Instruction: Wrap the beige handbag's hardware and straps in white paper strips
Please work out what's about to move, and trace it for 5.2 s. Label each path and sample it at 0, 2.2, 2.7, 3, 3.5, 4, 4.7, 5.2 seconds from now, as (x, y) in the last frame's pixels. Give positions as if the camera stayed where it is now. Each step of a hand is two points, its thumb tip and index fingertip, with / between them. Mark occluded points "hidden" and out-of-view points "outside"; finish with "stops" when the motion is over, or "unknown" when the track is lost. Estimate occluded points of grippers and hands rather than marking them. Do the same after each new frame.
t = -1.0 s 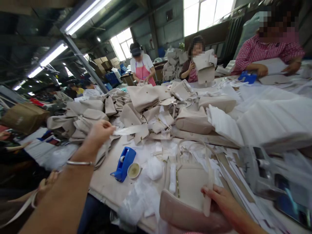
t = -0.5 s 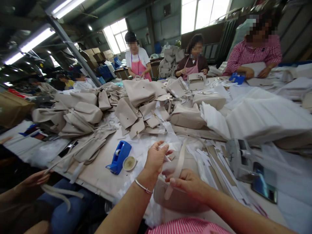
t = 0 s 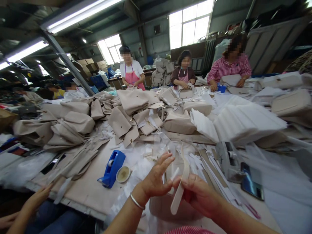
white paper strip: (174, 175) hidden hidden hidden (151, 203) (155, 201) (158, 198) (158, 197)
beige handbag with strap: (178, 192) hidden hidden hidden (172, 176) (178, 176) stops
left hand: (172, 181)/(174, 159) (163, 186)/(168, 191) (126, 178)/(122, 173) (127, 176)/(123, 174) (165, 166)/(169, 174) (170, 166)/(169, 171) (174, 172)/(171, 176) (173, 172)/(171, 180)

